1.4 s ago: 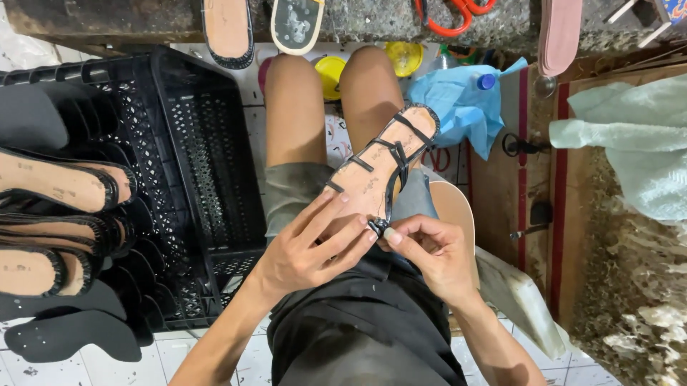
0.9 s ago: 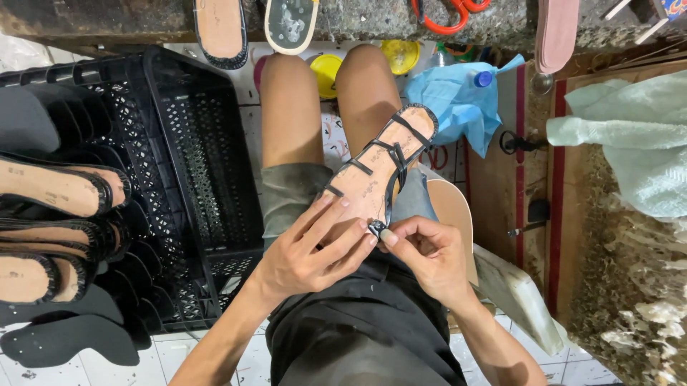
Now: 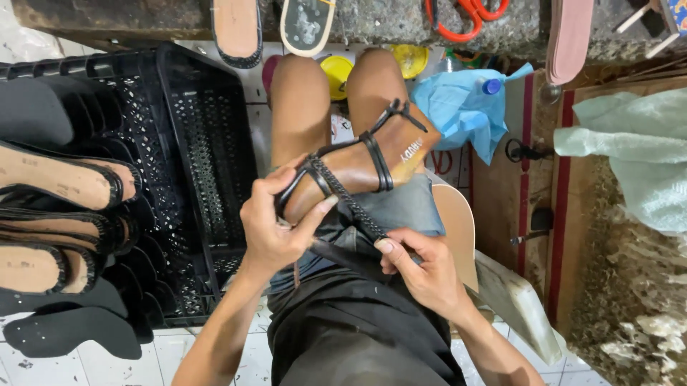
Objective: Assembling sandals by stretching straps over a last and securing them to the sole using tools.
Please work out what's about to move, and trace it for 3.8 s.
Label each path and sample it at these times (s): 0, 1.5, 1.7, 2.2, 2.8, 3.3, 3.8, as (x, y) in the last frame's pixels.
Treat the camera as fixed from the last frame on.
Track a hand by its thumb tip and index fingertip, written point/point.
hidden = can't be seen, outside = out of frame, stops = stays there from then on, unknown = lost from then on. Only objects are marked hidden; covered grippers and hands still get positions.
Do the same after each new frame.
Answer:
black strappy sandal on wooden last: (360, 163) (352, 130) (353, 128) (356, 123) (351, 110) (344, 110) (327, 197)
left hand: (329, 200)/(293, 176) (309, 191)/(322, 140) (305, 170)/(312, 135) (311, 180)/(308, 149) (313, 170)/(306, 131) (310, 162)/(302, 126) (261, 225)/(182, 167)
right hand: (384, 241)/(379, 252) (345, 187)/(343, 204) (356, 186)/(354, 200) (354, 187)/(348, 197) (331, 154)/(338, 169) (320, 159)/(323, 120) (378, 224)/(390, 182)

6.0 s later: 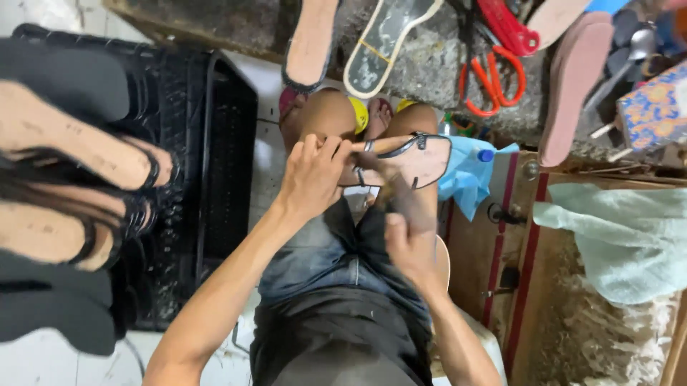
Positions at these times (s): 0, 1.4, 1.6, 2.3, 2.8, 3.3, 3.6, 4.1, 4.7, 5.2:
black strappy sandal on wooden last: (381, 161) (394, 158) (395, 160) (395, 158) (397, 157) (362, 170) (370, 195) (342, 137) (392, 166) (379, 174)
hammer with black handle: (404, 204) (507, 216) (467, 254) (457, 259) (437, 222) (336, 276) stops
left hand: (335, 182)/(343, 151) (362, 157)/(389, 132) (351, 167)/(390, 135) (366, 149)/(391, 136) (363, 156)/(390, 136) (357, 192)/(363, 158) (349, 198)/(398, 190) (372, 213)/(360, 159) (329, 188)/(347, 141) (275, 42)/(276, 50)
right hand: (391, 216)/(388, 209) (493, 222)/(464, 242) (468, 263)/(448, 263) (434, 266)/(428, 247) (420, 245)/(424, 229) (386, 264)/(386, 239) (385, 255)/(399, 231) (396, 245)/(410, 242) (432, 164)/(453, 136) (434, 195)/(441, 170)

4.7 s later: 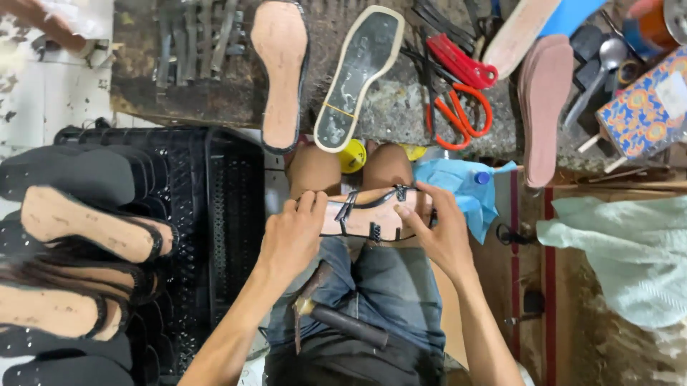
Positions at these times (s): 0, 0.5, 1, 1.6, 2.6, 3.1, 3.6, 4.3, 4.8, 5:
black strappy sandal on wooden last: (365, 214) (362, 228) (363, 227) (366, 216) (371, 209) (373, 208) (372, 206) (373, 206) (377, 203) (379, 201)
hammer with black handle: (335, 318) (335, 318) (335, 318) (335, 318) (335, 318) (335, 318) (335, 318) (335, 318) (324, 312) (437, 301)
metal shank strip: hidden hidden hidden (377, 244) (347, 227) (351, 222) (357, 216) (351, 215) stops
left hand: (314, 239)/(321, 197) (243, 127)/(246, 132) (224, 36)/(221, 39) (358, 241)/(355, 234) (327, 242)/(316, 207) (323, 228)/(319, 207) (324, 223)/(318, 203) (320, 215)/(315, 198) (314, 218)/(312, 201) (313, 218)/(311, 203)
right hand: (400, 210)/(417, 181) (404, 240)/(409, 215) (399, 238)/(403, 210) (412, 233)/(410, 208) (389, 222)/(382, 214) (386, 218)/(382, 211) (403, 228)/(404, 221) (380, 215)/(381, 209) (318, 326)/(321, 303) (393, 304)/(384, 300)

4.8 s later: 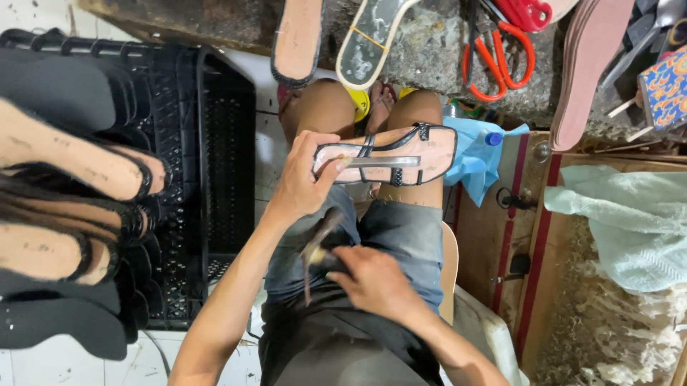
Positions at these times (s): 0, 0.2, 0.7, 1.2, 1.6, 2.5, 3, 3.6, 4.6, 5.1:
black strappy sandal on wooden last: (384, 155) (382, 156) (383, 156) (390, 154) (384, 172) (380, 177) stops
hammer with black handle: (331, 263) (458, 258) (453, 247) (400, 206) (326, 272) (337, 270) stops
pink sole piece: (590, 69) (590, 69) (590, 69) (590, 69) (590, 69) (605, 67) (635, 71) (644, 70) (531, 169) (452, 214)
left hand: (338, 161)/(336, 142) (336, 161)/(333, 143) (339, 165)/(331, 149) (341, 162)/(335, 144) (338, 196)/(335, 183) (560, 144)/(541, 134) (658, 51)/(630, 73) (656, 90)/(642, 60) (544, 201)/(537, 168) (393, 232)/(402, 200)
right hand: (331, 276)/(333, 253) (424, 257)/(413, 252) (413, 250)/(419, 224) (382, 224)/(389, 211) (344, 274)/(351, 253) (583, 115)/(598, 107) (623, 109)/(625, 105) (605, 121)/(621, 106) (512, 219)/(515, 209) (459, 298)/(482, 275)

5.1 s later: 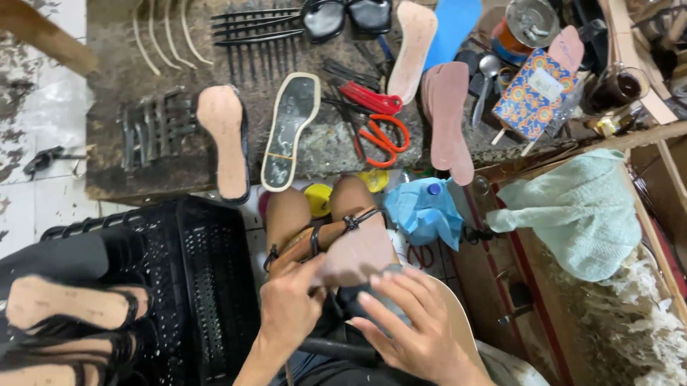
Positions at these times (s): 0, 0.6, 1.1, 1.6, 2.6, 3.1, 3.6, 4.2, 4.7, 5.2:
metal shank strip: hidden (314, 273) (314, 273) (314, 273) (309, 257) (307, 250) hidden hidden hidden hidden
pink sole piece: (354, 257) (327, 336) (322, 336) (326, 340) (310, 274) (307, 218) (300, 247) (304, 242) (305, 233) (308, 226)
left hand: (329, 289)/(324, 260) (323, 349)/(323, 316) (315, 351)/(305, 329) (312, 338)/(309, 341) (302, 295)/(258, 269) (294, 272)/(283, 240) (295, 271)/(275, 233) (289, 261)/(286, 243) (290, 256)/(283, 241) (288, 255)/(281, 240)
right hand: (355, 321)/(363, 294) (346, 339)/(358, 327) (329, 353)/(325, 317) (324, 344)/(341, 341) (335, 299)/(335, 260) (338, 242)/(336, 206) (333, 251)/(326, 224) (333, 249)/(328, 225) (337, 232)/(336, 203) (289, 219)/(277, 193)

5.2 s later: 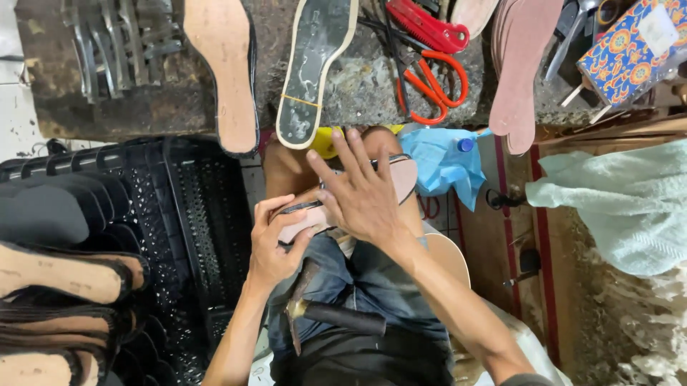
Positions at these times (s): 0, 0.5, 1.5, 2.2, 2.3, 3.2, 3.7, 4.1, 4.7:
black strappy sandal on wooden last: (343, 198) (341, 193) (355, 209) (320, 237) (314, 248) (303, 271) (307, 278) (309, 280) (307, 285)
pink sole piece: (343, 204) (344, 203) (380, 223) (323, 265) (316, 278) (312, 305) (321, 310) (323, 311) (324, 318)
orange-handled scissors: (429, 81) (429, 81) (428, 74) (475, 219) (456, 287) (415, 335) (403, 317) (406, 320) (413, 324)
left hand: (310, 227)/(304, 210) (325, 210)/(332, 187) (371, 249)/(362, 187) (332, 280)/(308, 212) (325, 296)/(299, 227) (323, 327)/(294, 253) (332, 328)/(311, 261) (336, 330)/(314, 257) (336, 340)/(321, 260)
right hand: (318, 191)/(303, 157) (347, 184)/(332, 147) (433, 96)/(430, 65) (465, 211)/(472, 212) (436, 286)/(442, 270) (415, 370)/(409, 319) (377, 354)/(413, 304) (386, 356)/(414, 302) (390, 352)/(421, 307)

